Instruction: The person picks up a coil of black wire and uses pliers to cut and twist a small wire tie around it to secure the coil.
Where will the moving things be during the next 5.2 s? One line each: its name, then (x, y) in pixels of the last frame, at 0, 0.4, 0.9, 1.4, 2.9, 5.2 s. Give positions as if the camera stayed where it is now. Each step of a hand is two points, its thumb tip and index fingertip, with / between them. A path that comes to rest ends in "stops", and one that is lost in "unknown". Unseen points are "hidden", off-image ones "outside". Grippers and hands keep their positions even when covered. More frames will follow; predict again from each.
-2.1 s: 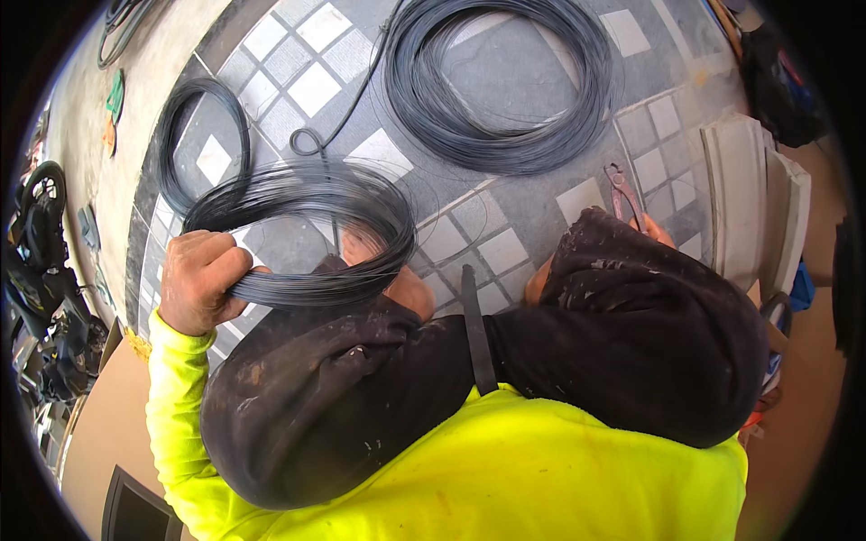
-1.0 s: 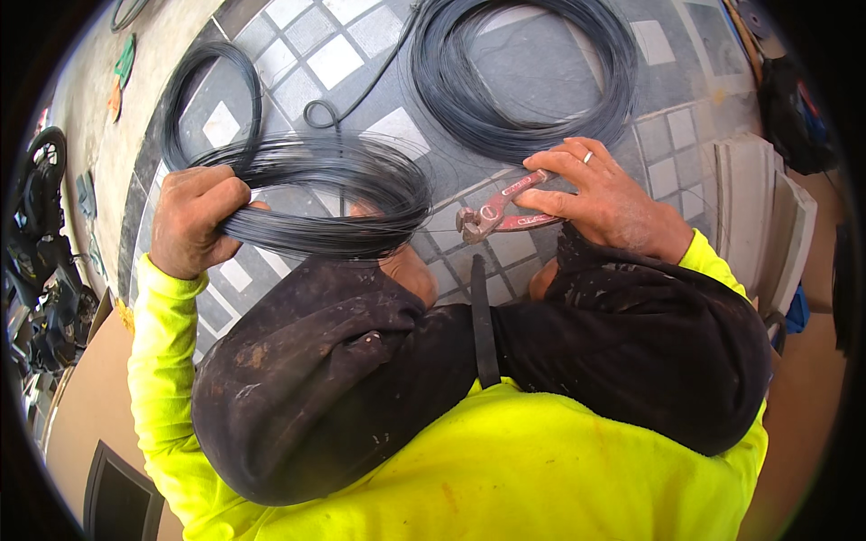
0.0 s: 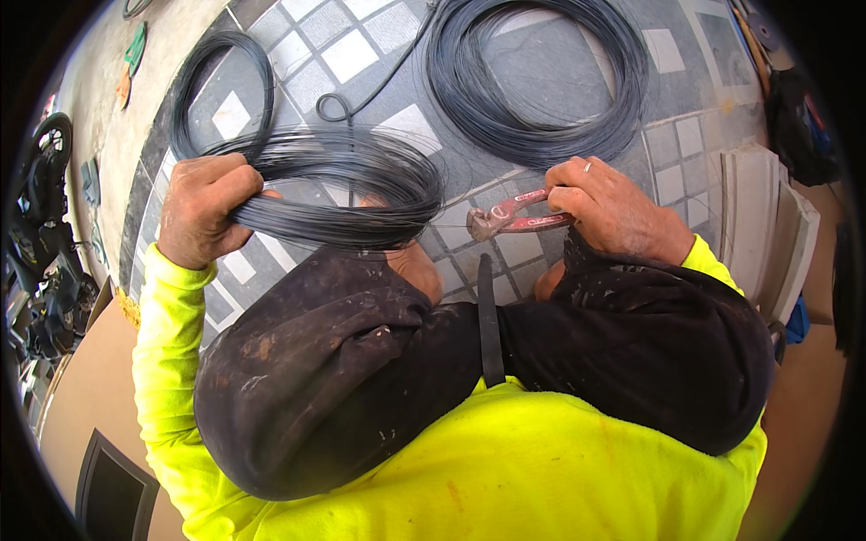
coil of black wire: (325, 188) (325, 189) (330, 179) (337, 179) (296, 157) (100, 344)
red pincer pliers: (525, 212) (533, 191) (555, 181) (561, 180) (653, 169) hidden
left hand: (275, 199)/(246, 194) (280, 201)/(251, 196) (267, 186)/(241, 182) (267, 183)/(240, 187) (227, 207)/(216, 206) (85, 429)/(88, 423)
right hand: (575, 212)/(542, 197) (563, 213)/(552, 186) (557, 221)/(560, 201) (575, 200)/(578, 185) (653, 177)/(664, 156) (225, 106)/(251, 97)

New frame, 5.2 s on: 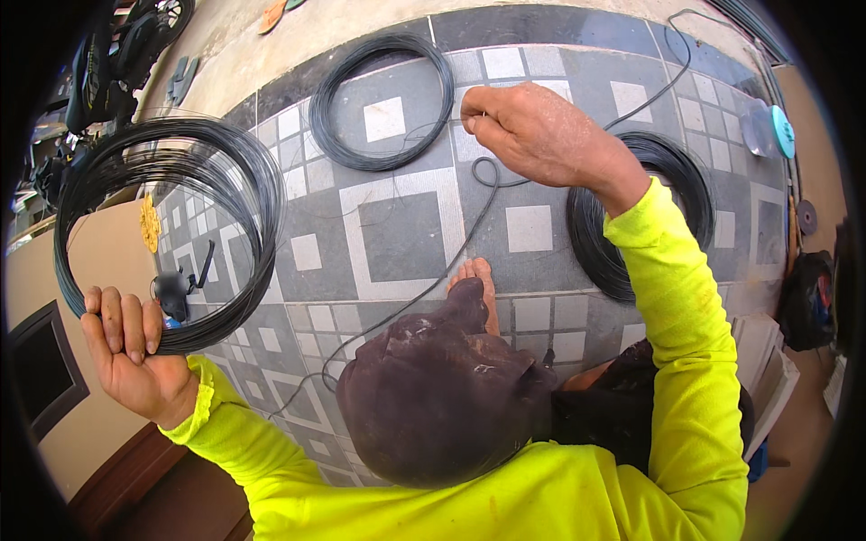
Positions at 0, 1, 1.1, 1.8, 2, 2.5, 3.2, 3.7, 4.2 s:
coil of black wire: (169, 233) (683, 107) (681, 104) (626, 121) (603, 147) (599, 139) (617, 133) (537, 121) (552, 133)
thin wire tie: (440, 126) (695, 118) (683, 110) (618, 125) (594, 150) (590, 135) (582, 99) (562, 131) (572, 136)
left hand: (84, 310)/(94, 307) (673, 115)/(656, 113) (672, 109)/(657, 110) (596, 115)/(598, 131) (571, 134)/(569, 151) (567, 141)/(570, 152) (583, 157)/(576, 189) (570, 184)/(559, 141) (579, 191)/(577, 135)
right hand: (475, 125)/(483, 131) (711, 139)/(689, 118) (694, 137)/(678, 111) (640, 176)/(648, 144) (630, 185)/(631, 162) (608, 150)/(591, 153) (593, 115)/(577, 149) (575, 145)/(566, 160) (589, 153)/(577, 176)

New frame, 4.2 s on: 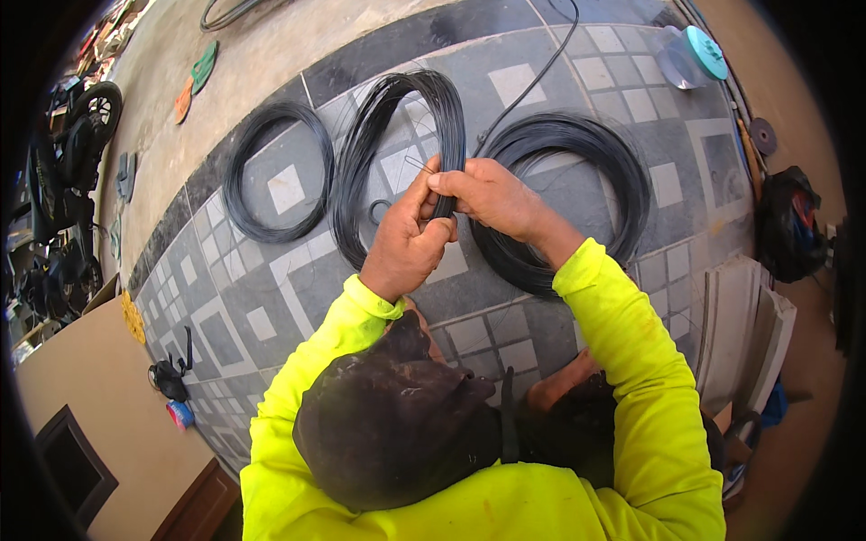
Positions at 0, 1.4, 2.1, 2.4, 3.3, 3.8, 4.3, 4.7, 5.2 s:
coil of black wire: (399, 173) (320, 157) (315, 161) (317, 158) (292, 177) (299, 165) (324, 150) stops
thin wire tie: (422, 166) (466, 85) (420, 100) (346, 174) (517, 167) (532, 162) (390, 126) (377, 181) (384, 187)
left hand: (444, 221)/(436, 159) (309, 173)/(324, 143) (301, 170)/(315, 159) (323, 159)/(332, 159) (236, 185)/(240, 193) (260, 166)/(262, 174) (328, 140)/(330, 145) (335, 142)/(335, 143) (343, 140)/(343, 139)
right hand: (439, 179)/(440, 205) (647, 76)/(649, 74) (597, 22)/outside (373, 192)/(361, 170) (706, 184)/(703, 181) (731, 170)/(724, 165) (439, 159)/(427, 157) (415, 205)/(401, 201) (411, 209)/(403, 208)

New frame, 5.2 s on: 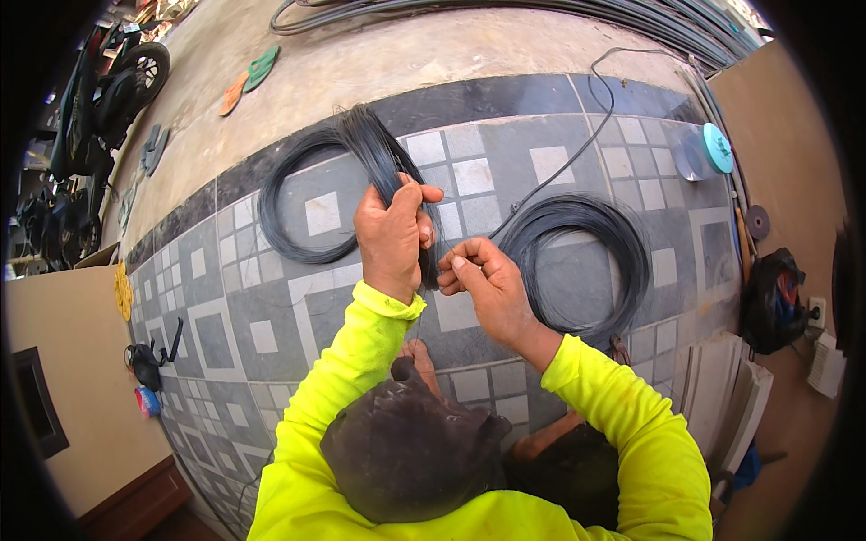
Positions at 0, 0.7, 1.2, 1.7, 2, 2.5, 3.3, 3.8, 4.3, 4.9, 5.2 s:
coil of black wire: (392, 193) (405, 191) (381, 194) (414, 192) (423, 189) (440, 205) (440, 214) (446, 217) (455, 217) (445, 214) (454, 215)
thin wire tie: (440, 235) (460, 234) (504, 259) (474, 242) (478, 198) (467, 231) (478, 229) (488, 238) (496, 241) (500, 247) (512, 243)
left hand: (415, 185)/(416, 184) (430, 187)/(428, 186) (386, 187)/(383, 185) (451, 208)/(450, 209) (448, 217)/(450, 226) (450, 228)/(457, 253) (460, 232)/(464, 195) (478, 243)/(480, 193) (492, 232)/(495, 242) (487, 228)/(482, 243) (490, 233)/(488, 247)
right hand: (457, 260)/(448, 257) (471, 258)/(468, 268) (584, 305)/(575, 308) (498, 275)/(482, 249) (516, 233)/(500, 228) (485, 232)/(462, 228) (485, 219)/(482, 234) (493, 227)/(508, 247) (511, 250)/(516, 248) (525, 251)/(531, 255) (532, 248)/(536, 242)

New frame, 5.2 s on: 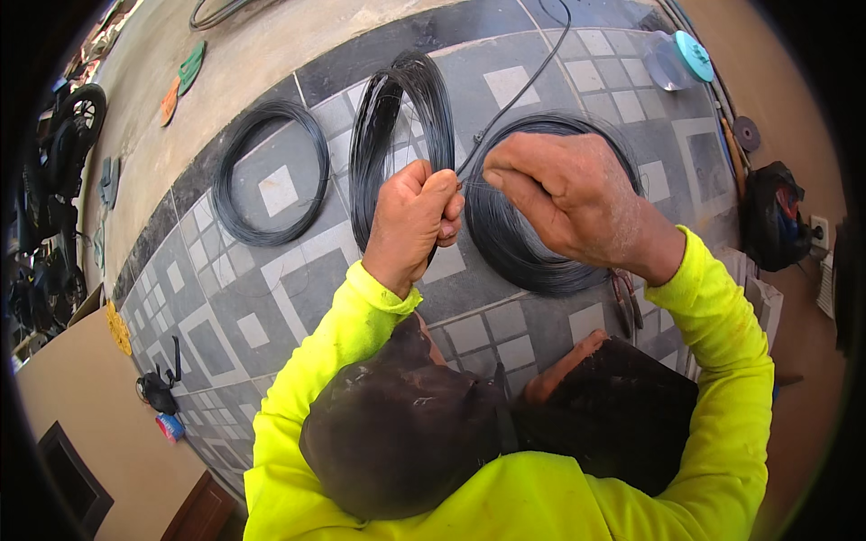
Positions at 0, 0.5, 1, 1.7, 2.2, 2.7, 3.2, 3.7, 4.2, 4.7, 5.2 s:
coil of black wire: (402, 158) (396, 158) (421, 162) (393, 160) (359, 164) (360, 164) (363, 160) (357, 159) (369, 161) stops
red pincer pliers: (625, 300) (625, 300) (625, 300) (641, 268) (477, 144) (471, 134) (490, 175) (468, 194) (491, 238) (502, 172) (490, 232)
thin wire tie: (471, 177) (457, 198) (479, 136) (473, 132) (433, 116) (422, 106) (444, 145) (397, 177) (407, 187) (414, 186) (406, 193)
left hand: (448, 170)/(448, 186) (424, 169)/(426, 187) (418, 159)/(427, 175) (404, 156)/(414, 168) (378, 161)/(376, 180) (376, 155)/(374, 174) (385, 162)/(396, 166) (369, 171)/(382, 166) (390, 179)/(402, 182) (398, 179)/(406, 177) (385, 181)/(399, 176)
right hand: (496, 179)/(500, 171) (479, 210)/(488, 209) (646, 286)/(655, 278) (661, 297)/(657, 283) (559, 143)/(515, 119) (557, 122)/(515, 102) (572, 191)/(539, 176) (526, 224)/(511, 216) (523, 299)/(513, 269) (569, 196)/(550, 147) (511, 280)/(533, 294)

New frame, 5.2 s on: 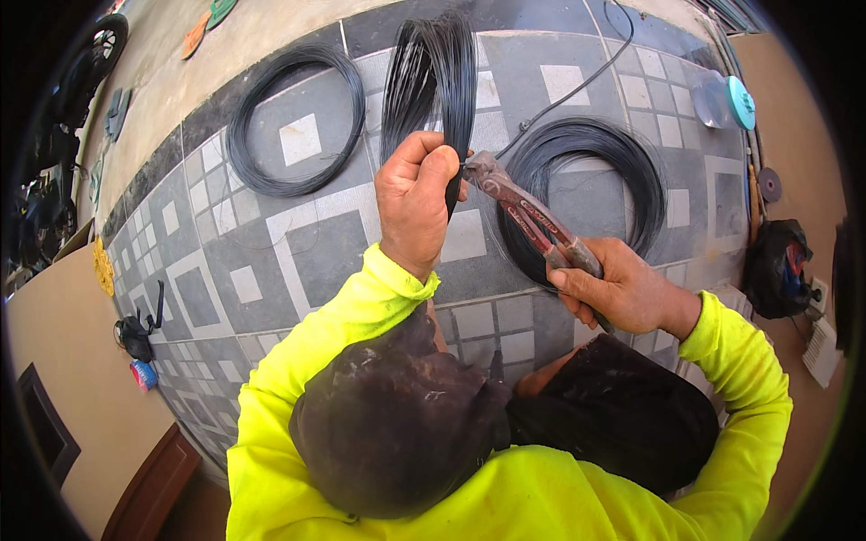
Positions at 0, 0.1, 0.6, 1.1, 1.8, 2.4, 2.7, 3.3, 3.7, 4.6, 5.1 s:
coil of black wire: (429, 122) (420, 116) (441, 125) (461, 124) (462, 126) (459, 125) (450, 120) (456, 114) (463, 111) (457, 119) (433, 107)
red pincer pliers: (532, 223) (515, 217) (558, 232) (568, 212) (560, 229) (557, 215) (564, 188) (567, 190) (554, 232) (520, 225) (525, 213)
thin wire tie: (463, 165) (450, 159) (476, 179) (486, 175) (485, 173) (482, 167) (482, 150) (484, 157) (479, 160) (497, 164) (412, 111)
left hand: (442, 148)/(456, 146) (433, 144)/(446, 145) (458, 165)/(468, 160) (470, 165)/(477, 158) (470, 156)/(483, 158) (465, 155)/(478, 154) (462, 143)/(472, 139) (465, 143)/(473, 136) (462, 142)/(478, 140) (450, 134)/(464, 136) (421, 131)/(426, 115)
right hand: (554, 276)/(568, 293) (536, 272)/(545, 284) (597, 314)/(604, 285) (628, 264)/(621, 195) (613, 265)/(598, 280) (602, 288)/(605, 238) (615, 254)/(616, 223) (648, 241)/(650, 180) (596, 321)/(576, 282) (595, 252)/(571, 269) (592, 199)/(581, 187)

